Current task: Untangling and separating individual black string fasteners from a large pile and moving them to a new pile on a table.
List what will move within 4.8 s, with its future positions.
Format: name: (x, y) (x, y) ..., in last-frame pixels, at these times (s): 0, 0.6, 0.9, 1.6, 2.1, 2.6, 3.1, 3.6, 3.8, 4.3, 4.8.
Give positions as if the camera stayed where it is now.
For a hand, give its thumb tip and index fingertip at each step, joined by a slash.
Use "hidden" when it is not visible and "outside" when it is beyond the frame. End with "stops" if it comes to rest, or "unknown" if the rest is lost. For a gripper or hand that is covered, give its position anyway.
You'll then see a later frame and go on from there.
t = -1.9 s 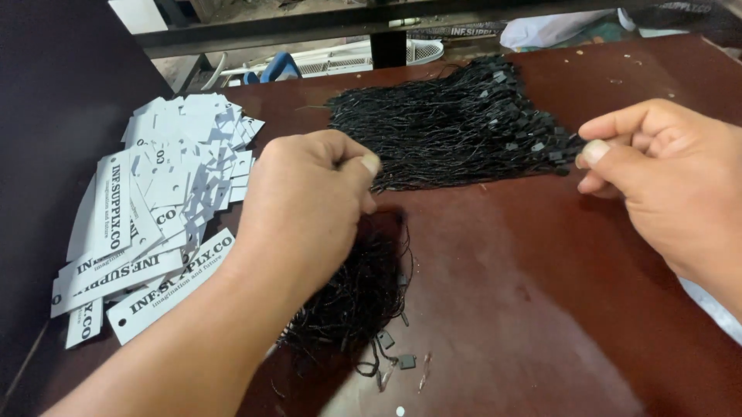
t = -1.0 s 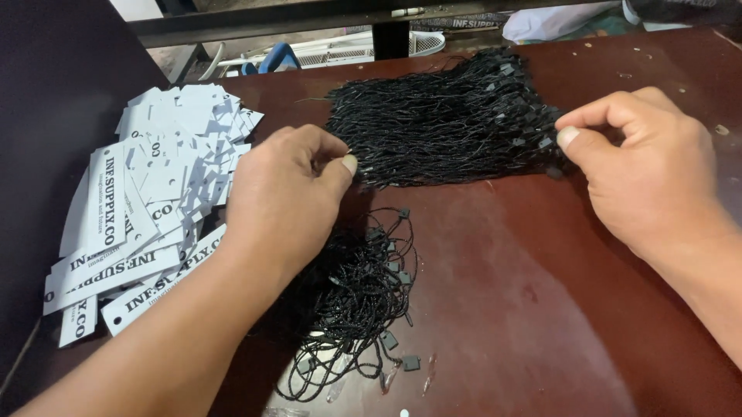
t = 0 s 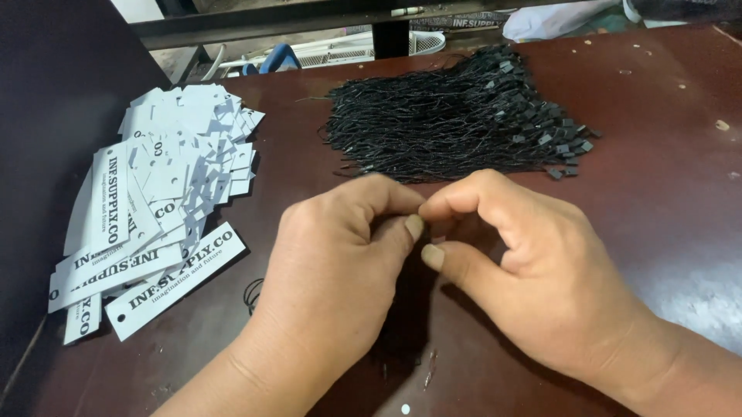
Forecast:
tangled bunch of black string fasteners: (403, 303) (417, 279) (409, 307) (377, 296) (356, 294) (356, 294) (356, 294) (356, 294) (356, 294) (308, 249) (305, 252)
black string fastener: (424, 229) (454, 205) (471, 201) (451, 224) (491, 175) (465, 169) (466, 160) (463, 155) hidden hidden hidden
black string fastener: hidden hidden hidden hidden hidden hidden hidden hidden hidden (449, 243) (462, 261)
left hand: (407, 227)/(433, 223) (396, 195)/(386, 149) (425, 219)/(421, 251) (326, 249)/(337, 268) (422, 187)/(422, 218) (349, 183)/(357, 197) (343, 174)/(349, 189) (360, 162)/(351, 183) (318, 163)/(345, 165) (431, 240)/(443, 224) (448, 273)/(429, 275)
right hand: (434, 251)/(426, 221) (480, 198)/(474, 196) (515, 183)/(508, 190) (543, 212)/(528, 211) (552, 164)/(549, 164) (580, 137)/(573, 130) (580, 134)/(580, 124) (569, 131)/(567, 130) (598, 116)/(575, 116) (481, 268)/(458, 243) (477, 264)/(493, 272)

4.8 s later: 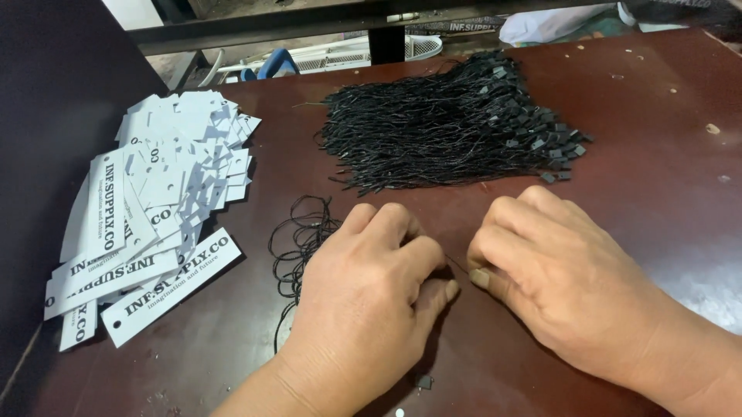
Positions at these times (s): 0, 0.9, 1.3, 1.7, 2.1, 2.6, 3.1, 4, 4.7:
tangled bunch of black string fasteners: (301, 257) (296, 255) (308, 263) (355, 302) (355, 302) (355, 302) (355, 302) (383, 295) (391, 292)
black string fastener: (457, 265) (456, 274) (484, 219) (487, 164) (456, 157) (454, 160) (453, 148) hidden hidden
left hand: (442, 278)/(423, 280) (417, 254)/(424, 257) (483, 262)/(474, 247) (361, 177)/(377, 212) (349, 164)/(347, 179) (346, 173)/(352, 175) (324, 153)/(341, 155) (386, 249)/(377, 243) (389, 227)/(396, 229)
right hand: (472, 269)/(487, 277) (485, 262)/(478, 277) (512, 192)/(515, 195) (609, 137)/(608, 125) (567, 134)/(562, 141) (561, 139)/(553, 139) (582, 133)/(574, 125) (448, 273)/(436, 228) (422, 230)/(403, 224)

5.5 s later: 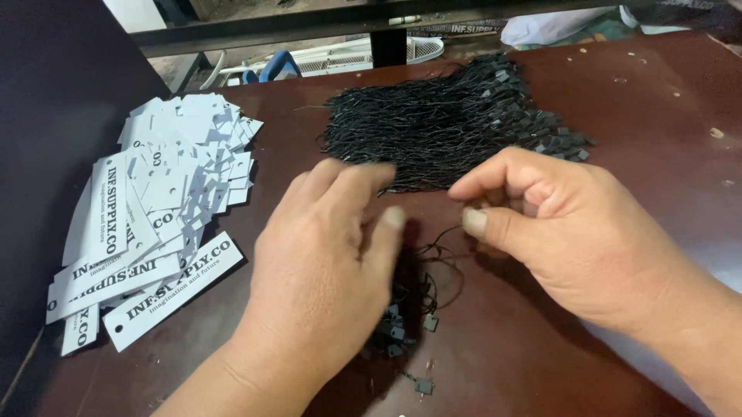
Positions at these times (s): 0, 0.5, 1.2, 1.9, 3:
tangled bunch of black string fasteners: (400, 303) (401, 321) (412, 349) stops
black string fastener: (441, 237) (483, 200) (506, 220) (497, 185) (469, 156)
left hand: (393, 213)/(389, 178) (415, 236)/(406, 267) (460, 232)/(427, 144) (476, 198)/(473, 219) (352, 148)/(351, 150)
right hand: (469, 220)/(451, 207) (557, 152)/(552, 166) (553, 174)/(542, 162) (523, 172)/(517, 159) (596, 114)/(593, 88)

